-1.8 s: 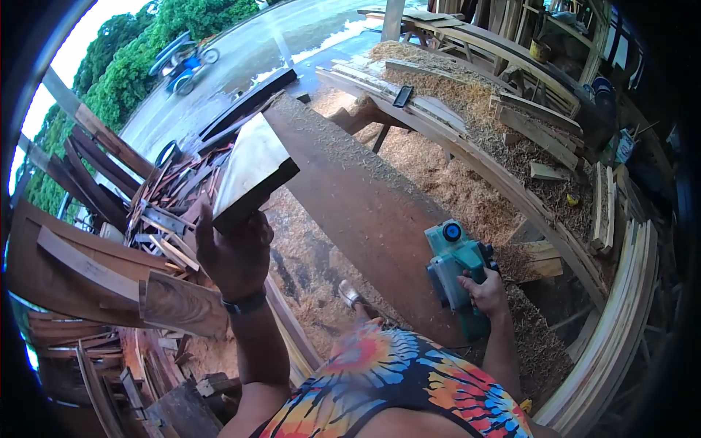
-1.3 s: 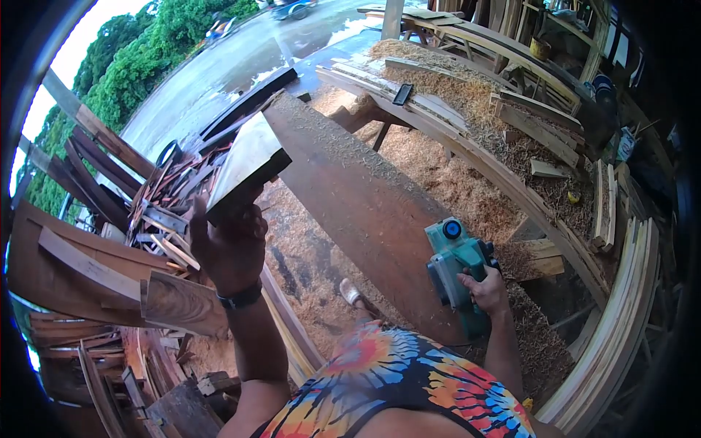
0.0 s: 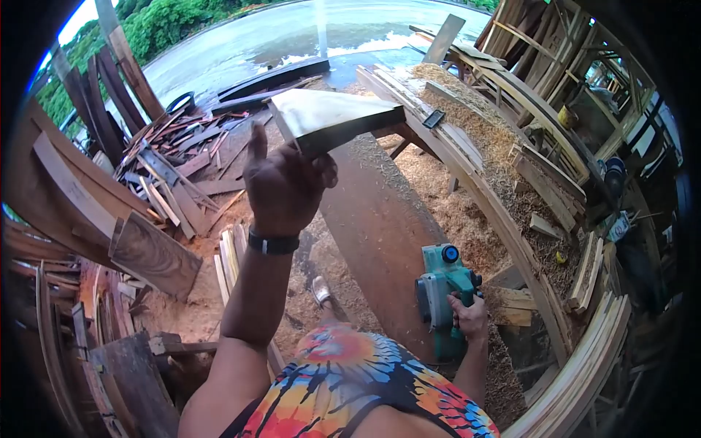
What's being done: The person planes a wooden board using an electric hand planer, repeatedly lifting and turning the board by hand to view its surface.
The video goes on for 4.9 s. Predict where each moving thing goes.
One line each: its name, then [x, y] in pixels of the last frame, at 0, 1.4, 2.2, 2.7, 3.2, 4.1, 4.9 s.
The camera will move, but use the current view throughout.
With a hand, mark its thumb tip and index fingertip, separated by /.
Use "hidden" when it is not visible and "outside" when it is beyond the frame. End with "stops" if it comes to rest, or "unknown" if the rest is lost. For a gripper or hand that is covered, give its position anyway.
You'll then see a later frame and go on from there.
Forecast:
pale wooden board: [323, 113] [308, 135] [316, 145] [326, 200] [326, 175] [325, 115] [318, 116]
left hand: [253, 124]/[321, 122] [226, 151]/[288, 146] [251, 164]/[297, 162] [327, 245]/[336, 252] [334, 197]/[353, 203] [330, 119]/[343, 125] [324, 124]/[335, 128]

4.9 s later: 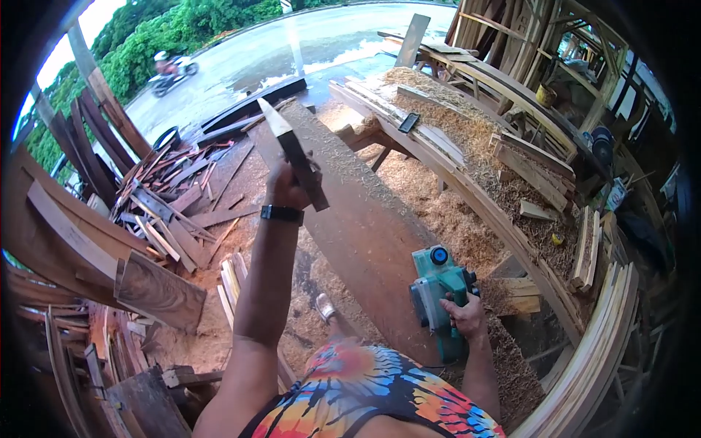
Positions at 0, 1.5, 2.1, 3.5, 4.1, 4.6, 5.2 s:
pale wooden board: [287, 142] [287, 143] [303, 193] [320, 219] [324, 220] [326, 221] [313, 201]
teal electric hand planer: [442, 297] [442, 297] [435, 290] [437, 294] [382, 309] [372, 299] [337, 258]
left hand: [294, 149]/[304, 151] [292, 147]/[309, 151] [313, 222]/[344, 231] [299, 174]/[305, 184] [301, 173]/[304, 182] [301, 175]/[305, 186] [301, 172]/[306, 191]
right hand: [443, 301]/[448, 300] [443, 302]/[449, 298] [330, 289]/[350, 248] [463, 289]/[448, 297] [398, 336]/[397, 340] [380, 323]/[387, 327] [340, 254]/[352, 276]

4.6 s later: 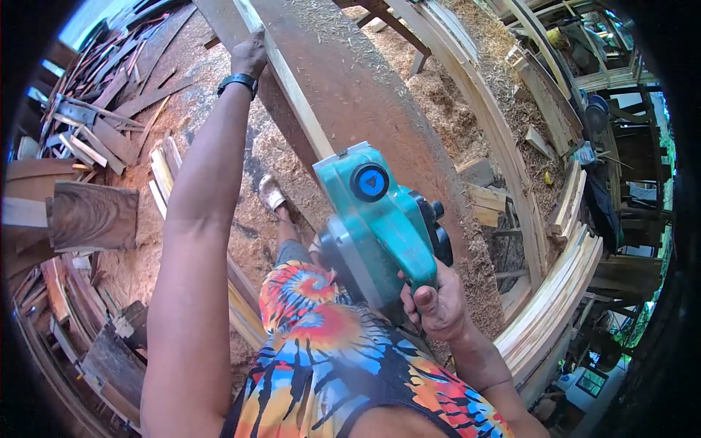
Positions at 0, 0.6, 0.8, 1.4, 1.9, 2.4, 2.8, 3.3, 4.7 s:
pale wooden board: [287, 90] [273, 63] [287, 90] [286, 84] [283, 84] [281, 63] [281, 63] [293, 84] [267, 49]
teal electric hand planer: [381, 228] [345, 167] [370, 222] [377, 235] [366, 207] [312, 116] outside outside outside
left hand: [259, 28]/[261, 44] [261, 24]/[262, 50] [259, 24]/[265, 48] [261, 26]/[261, 45] [259, 29]/[263, 47] [233, 38]/[257, 46] [240, 93]/[243, 103] [268, 26]/[270, 65] [265, 24]/[263, 59]
right hand: [425, 294]/[402, 270] [365, 169]/[359, 194] [413, 273]/[386, 259] [424, 301]/[399, 279] [405, 260]/[385, 247] [345, 124]/[338, 162] outside/[248, 7] outside unknown

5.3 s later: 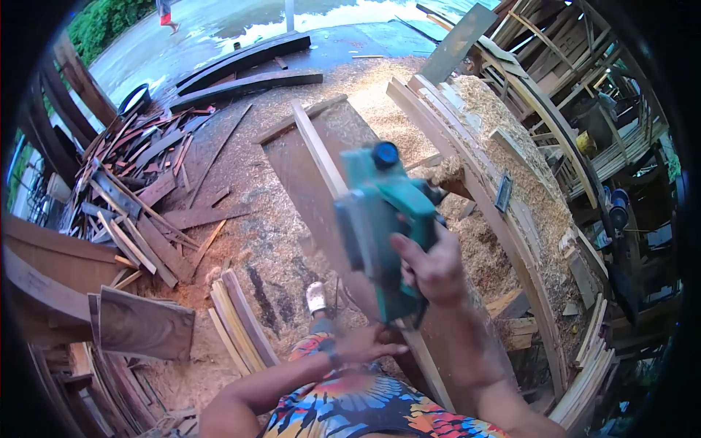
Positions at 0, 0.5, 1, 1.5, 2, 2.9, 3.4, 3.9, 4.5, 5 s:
pale wooden board: [337, 197] [373, 270] [373, 270] [381, 276] [395, 306] [421, 317] [412, 366] [421, 397] [405, 349] [414, 371]
teal electric hand planer: [389, 228] [505, 407] [503, 420] [500, 417] [500, 417] [498, 419] [500, 419] [500, 419] [499, 420] outside
left hand: [402, 346]/[387, 324] [423, 401]/[406, 371] [437, 426]/[426, 399] [452, 398]/[428, 386] outside outside outside outside [441, 405]/[424, 404] [431, 418]/[425, 391]
right hand: [396, 238]/[397, 223] [522, 410]/[518, 397] [510, 424]/[510, 416] [503, 422]/[507, 414] [503, 421]/[506, 414] [503, 423]/[506, 414] [503, 424]/[507, 416] [503, 424]/[506, 416] [506, 424]/[505, 416] outside

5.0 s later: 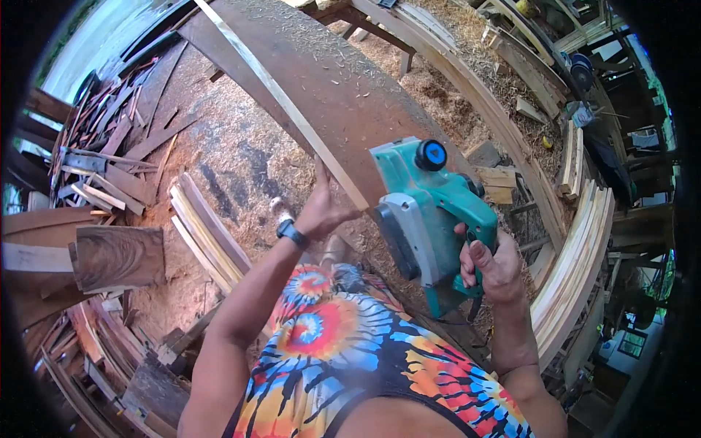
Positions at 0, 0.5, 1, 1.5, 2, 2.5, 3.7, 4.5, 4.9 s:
pale wooden board: [287, 109] [291, 92] [304, 96] [288, 83] [271, 60] [213, 1] [213, 1] [251, 39] [218, 12]
teal electric hand planer: [432, 219] [442, 228] [429, 223] [390, 175] [335, 112] [239, 18] [268, 40] [337, 119] [264, 53]
left hand: [353, 208]/[318, 147] [325, 99]/[280, 87] [303, 62]/[278, 70] [280, 41]/[265, 59] [246, 41]/[260, 56] [214, 96]/[236, 97] [224, 36]/[227, 42] [250, 31]/[239, 30] [202, 57]/[224, 55]
right hand: [477, 243]/[459, 230] [482, 260]/[465, 241] [465, 257]/[450, 250] [410, 219]/[412, 207] [348, 138]/[358, 133] [234, 16]/[244, 25] [283, 18]/[292, 54] [383, 124]/[379, 166] [286, 32]/[298, 70]

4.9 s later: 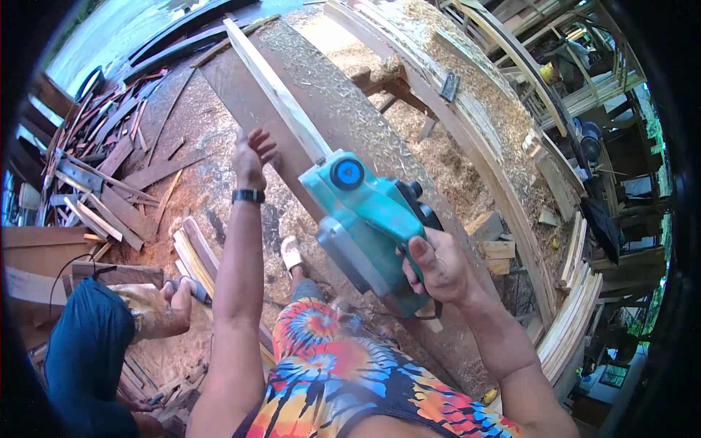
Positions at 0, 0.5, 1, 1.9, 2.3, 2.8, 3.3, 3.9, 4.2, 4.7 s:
pale wooden board: [309, 142] [309, 142] [309, 142] [309, 142] [370, 237] [371, 149] [368, 116] [369, 109] [368, 112] [366, 120]
teal electric hand planer: [367, 228] [271, 78] [246, 44] [494, 333] stops
left hand: [237, 130]/[261, 129] [270, 177]/[289, 190] [290, 218]/[295, 222] [438, 325]/[399, 300] [439, 318]/[413, 301] [549, 357]/[520, 363] [569, 351]/[531, 351] [577, 349]/[544, 351] [576, 350]/[543, 353] [574, 360]/[544, 363]
right hand: [416, 237]/[399, 254] [275, 37]/[286, 78] [226, 19]/[235, 25] [500, 340]/[503, 330] stops

